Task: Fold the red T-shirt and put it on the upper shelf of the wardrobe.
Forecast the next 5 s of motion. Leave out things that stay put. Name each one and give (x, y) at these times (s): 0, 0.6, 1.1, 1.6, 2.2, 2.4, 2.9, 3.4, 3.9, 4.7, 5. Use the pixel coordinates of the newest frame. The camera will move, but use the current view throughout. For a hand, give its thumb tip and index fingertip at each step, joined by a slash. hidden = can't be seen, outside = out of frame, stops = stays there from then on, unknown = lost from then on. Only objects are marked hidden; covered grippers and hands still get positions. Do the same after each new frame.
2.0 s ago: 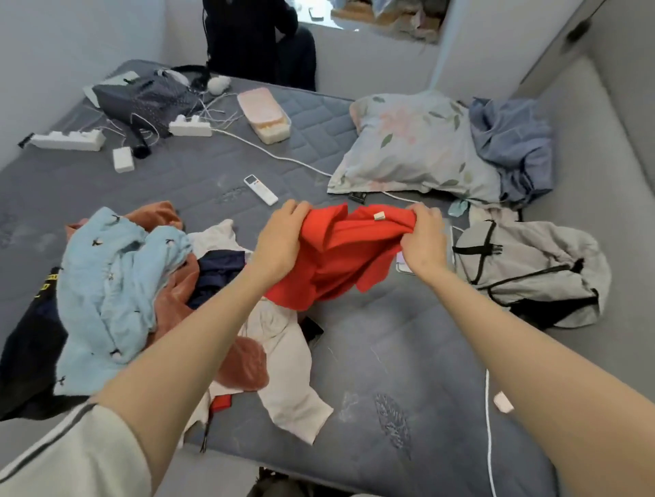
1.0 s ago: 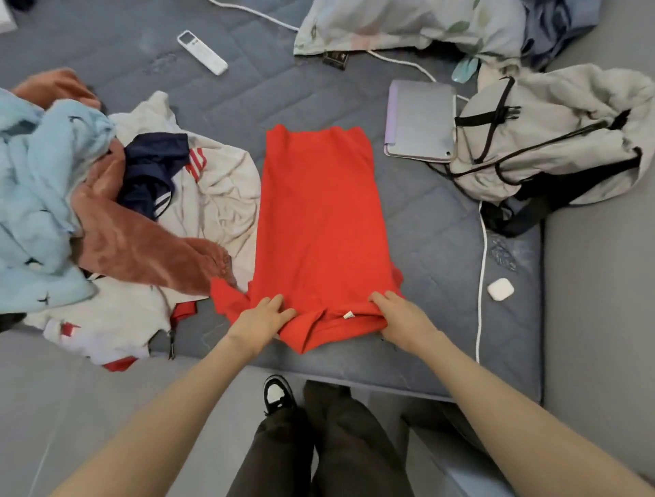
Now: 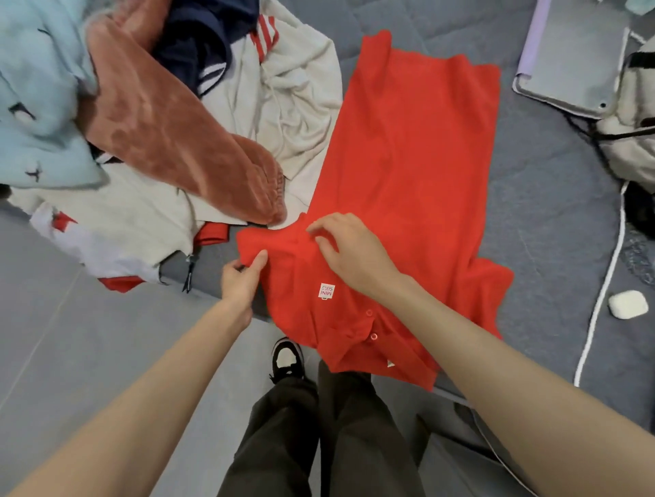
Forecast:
red polo T-shirt: (404, 210) (377, 195) (359, 203) (380, 199) (396, 207) (396, 206) (405, 200) (403, 201) (412, 208) (416, 203) (400, 205)
left hand: (266, 250)/(262, 260) (236, 252)/(220, 264) (207, 259)/(195, 254) (337, 305)/(333, 300) (447, 307)/(461, 289) (451, 306)/(461, 277) (458, 317)/(455, 299) (487, 347)/(475, 313) (511, 311)/(503, 297) (386, 312)/(392, 305) (310, 370)/(353, 304)
right hand: (321, 238)/(310, 230) (286, 231)/(287, 221) (261, 201)/(237, 194) (398, 238)/(370, 232) (513, 300)/(508, 277) (498, 291)/(491, 269) (514, 277)/(511, 281) (509, 272)/(510, 273) (520, 261)/(526, 253) (465, 299)/(457, 283) (418, 372)/(399, 314)

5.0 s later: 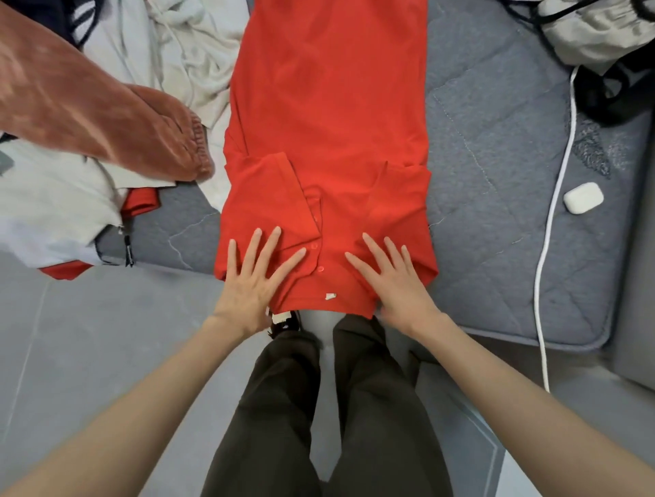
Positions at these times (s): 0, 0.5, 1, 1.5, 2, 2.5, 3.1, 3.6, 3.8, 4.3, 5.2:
red polo T-shirt: (330, 133) (326, 148) (327, 137) (321, 165) (330, 120) (334, 112) (329, 113) (330, 121) (330, 123) (335, 154) (347, 130)
left hand: (270, 320)/(297, 247) (249, 273)/(288, 238) (253, 249)/(270, 236) (239, 284)/(251, 279) (258, 156)/(273, 163) (259, 122)/(261, 86) (296, 115)/(305, 106) (280, 231)/(295, 159) (268, 220)/(293, 159) (249, 243)/(295, 214) (269, 64)/(271, 45)
right hand: (378, 303)/(349, 249) (378, 287)/(349, 254) (400, 271)/(364, 253) (403, 287)/(386, 289) (395, 164)/(392, 178) (377, 140)/(374, 106) (372, 139)/(363, 129) (363, 247)/(360, 170) (385, 236)/(362, 171) (396, 243)/(359, 219) (429, 96)/(408, 84)

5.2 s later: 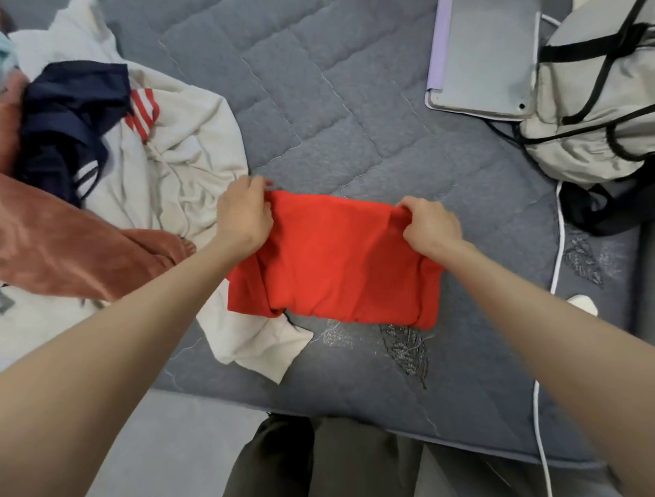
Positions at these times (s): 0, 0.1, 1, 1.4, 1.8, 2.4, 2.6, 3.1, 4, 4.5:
red polo T-shirt: (338, 258) (339, 257) (374, 266) (398, 278) (398, 279) (391, 283) (383, 282) (375, 286) (428, 374) (377, 256)
left hand: (262, 204)/(264, 182) (268, 201)/(241, 174) (280, 235)/(280, 227) (320, 305)/(292, 302) (279, 299)/(280, 307) (293, 303)/(276, 320) (347, 312)/(339, 321) (381, 303)/(375, 309) (392, 310)/(373, 312) (343, 240)/(313, 197)
right hand: (417, 227)/(396, 210) (414, 225)/(409, 196) (453, 242)/(470, 244) (480, 296)/(499, 307) (487, 325)/(489, 324) (480, 349)/(495, 353) (429, 277)/(440, 277) (377, 258)/(390, 253) (502, 341)/(484, 340) (405, 239)/(415, 212)

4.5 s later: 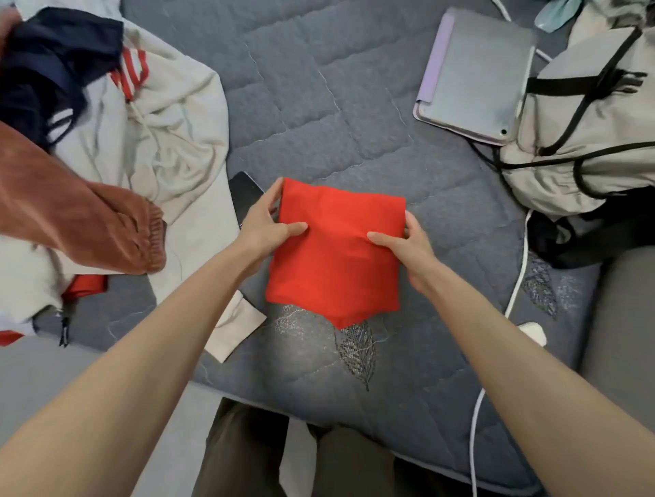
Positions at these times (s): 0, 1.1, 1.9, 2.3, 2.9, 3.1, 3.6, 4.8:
red polo T-shirt: (338, 251) (286, 236) hidden hidden hidden hidden hidden hidden
left hand: (306, 229)/(285, 183) (190, 196)/(200, 186) unknown
right hand: (367, 238)/(382, 214) (334, 200)/(339, 205) unknown

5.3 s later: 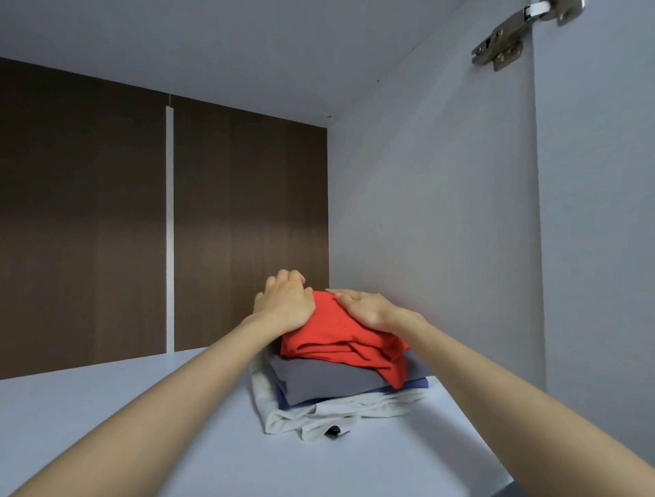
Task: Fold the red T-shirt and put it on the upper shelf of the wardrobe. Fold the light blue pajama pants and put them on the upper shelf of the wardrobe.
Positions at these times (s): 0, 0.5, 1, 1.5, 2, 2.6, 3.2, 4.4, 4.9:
red polo T-shirt: (338, 333) (337, 336) (383, 354) stops
left hand: (309, 285)/(298, 275) (320, 309)/(303, 301) (370, 295)/(355, 270) unknown
right hand: (337, 291)/(326, 289) (350, 307)/(339, 300) (439, 303)/(421, 294) unknown

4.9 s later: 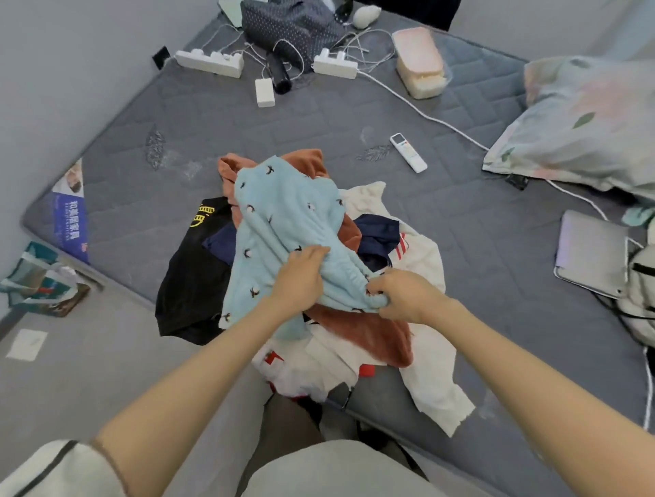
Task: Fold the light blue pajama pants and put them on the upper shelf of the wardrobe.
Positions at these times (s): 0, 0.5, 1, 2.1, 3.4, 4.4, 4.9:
light blue bird-print pajama pants: (287, 236) (369, 293) (361, 347) outside hidden hidden hidden
left hand: (311, 271)/(328, 244) (440, 357)/(448, 345) (314, 437)/(316, 407) outside unknown
right hand: (381, 306)/(383, 302) (532, 394)/(545, 402) (464, 448)/(473, 452) outside unknown

